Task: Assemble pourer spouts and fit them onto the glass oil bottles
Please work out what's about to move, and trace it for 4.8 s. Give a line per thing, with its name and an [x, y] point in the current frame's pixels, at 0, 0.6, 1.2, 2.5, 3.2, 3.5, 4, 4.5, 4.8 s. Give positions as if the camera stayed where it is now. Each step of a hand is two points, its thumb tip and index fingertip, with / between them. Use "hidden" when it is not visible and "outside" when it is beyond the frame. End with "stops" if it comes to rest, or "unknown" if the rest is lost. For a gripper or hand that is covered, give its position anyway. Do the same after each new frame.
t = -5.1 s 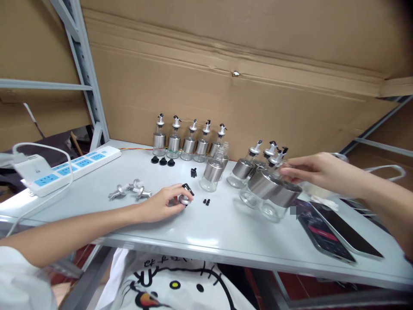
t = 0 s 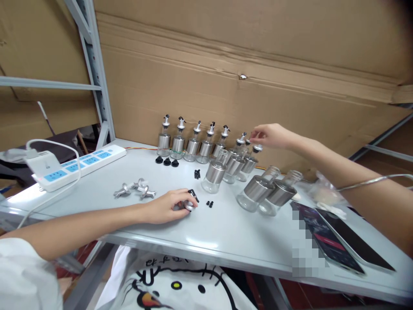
oil bottle with pourer: [234, 164] [234, 164] [234, 164] [235, 164] [238, 165] [239, 163] [236, 160] [235, 159] [237, 157]
oil bottle with pourer: [242, 160] [243, 157] hidden hidden hidden hidden hidden hidden [254, 155]
right hand: [251, 142]/[251, 141] [260, 149]/[257, 147] [236, 143]/[234, 146] [235, 143]/[237, 141] [240, 151]/[239, 149] [246, 151]/[239, 147] [247, 148]/[240, 146] [242, 145]/[237, 143] [223, 157]/[217, 151]

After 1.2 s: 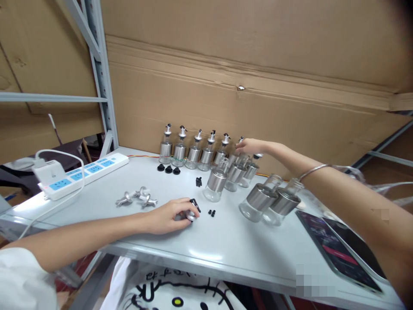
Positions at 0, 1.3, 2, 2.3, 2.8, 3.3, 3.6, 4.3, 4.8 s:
glass bottle with steel sleeve: [259, 199] [259, 199] [259, 199] [259, 199] [259, 199] [259, 199] [259, 199] [259, 199] [258, 182]
glass bottle with steel sleeve: [216, 182] [216, 182] [216, 182] [216, 182] [216, 182] [216, 182] [216, 180] [240, 177] [240, 177]
right hand: [237, 151]/[235, 154] [236, 151]/[238, 148] [241, 159]/[240, 157] [247, 158]/[240, 155] [248, 156]/[241, 153] [243, 152]/[238, 151] [224, 165]/[218, 159] [258, 172]/[258, 166] [266, 167]/[261, 165]

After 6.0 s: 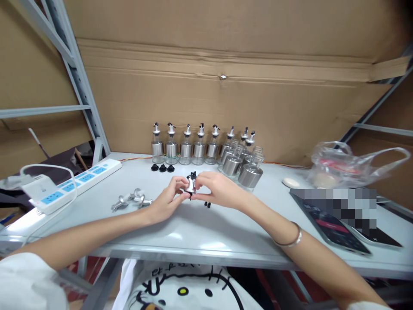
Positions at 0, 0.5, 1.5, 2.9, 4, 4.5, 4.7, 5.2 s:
glass bottle with steel sleeve: [250, 175] [250, 175] [250, 175] [250, 176] [199, 212] stops
pourer spout with black stopper: [190, 186] [191, 190] [191, 197] [177, 178] [176, 173] [201, 170] [205, 177] [206, 178]
left hand: [188, 193]/[186, 187] [190, 208]/[193, 191] [188, 211]/[188, 200] [183, 189]/[185, 176] [175, 177]/[183, 169] [199, 179]/[205, 167] [200, 187]/[215, 176] [208, 233]/[213, 175]
right hand: [191, 199]/[196, 193] [192, 205]/[196, 197] [191, 208]/[198, 206] [252, 161]/[258, 158] [203, 196]/[202, 185] [197, 205]/[204, 162] [197, 204]/[205, 170] [199, 206]/[210, 180]

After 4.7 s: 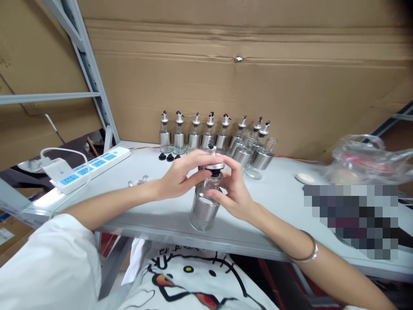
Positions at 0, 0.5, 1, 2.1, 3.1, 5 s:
glass bottle with steel sleeve: [206, 203] [206, 201] [206, 203] [222, 196] [258, 169] [260, 168]
pourer spout with black stopper: [215, 164] [216, 166] [218, 174] [237, 152] [279, 145] [275, 144]
left hand: [210, 175]/[226, 163] [215, 221]/[223, 163] [215, 215]/[220, 175] [207, 194]/[209, 156] [172, 159]/[179, 152] unknown
right hand: [205, 192]/[215, 158] [207, 194]/[220, 168] [209, 191]/[220, 175] [238, 162]/[246, 154] [264, 141]/[269, 145] [172, 200]/[160, 195]

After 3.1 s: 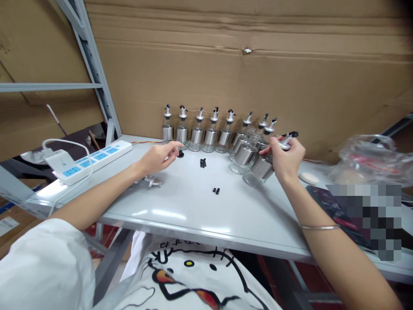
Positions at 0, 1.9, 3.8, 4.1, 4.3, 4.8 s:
silver metal spout: [154, 183] [155, 183] [208, 162] [206, 166] [203, 170] [200, 175]
right hand: [270, 139]/[274, 143] [174, 195]/[162, 190] [212, 162]/[211, 162] [209, 165]/[206, 163] [206, 169]/[202, 166] [203, 171]/[199, 170]

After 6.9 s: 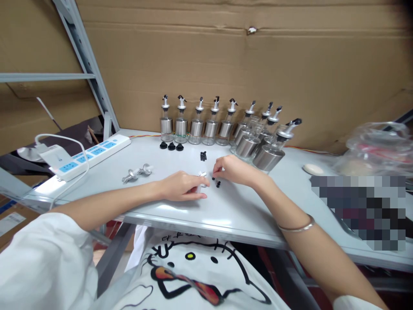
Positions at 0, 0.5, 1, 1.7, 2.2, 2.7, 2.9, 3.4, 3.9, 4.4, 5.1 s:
silver metal spout: [202, 177] [202, 177] [202, 176] [195, 177] [195, 177] [193, 170] [198, 175] [199, 179] [198, 179] [199, 182] [197, 185]
small black spout cap: [214, 178] [212, 177] [208, 170] [204, 177] [202, 178] [205, 158] [208, 158] [209, 167] [207, 169] [208, 170] [207, 177]
left hand: [206, 196]/[206, 189] [206, 197]/[206, 190] [205, 196]/[207, 190] [200, 179]/[202, 174] [200, 180]/[201, 177] [199, 178]/[201, 168] [197, 181]/[203, 176] [196, 184]/[203, 181] [196, 186]/[203, 182] [196, 189]/[204, 186] [194, 193]/[202, 191]
right hand: [216, 175]/[213, 179] [214, 174]/[210, 179] [211, 168]/[210, 173] [204, 176]/[204, 181] [201, 176]/[201, 182] [207, 158]/[207, 163] [210, 156]/[210, 165] [208, 164]/[212, 174] [206, 168]/[211, 177] [206, 168]/[214, 178] [207, 175]/[205, 176]

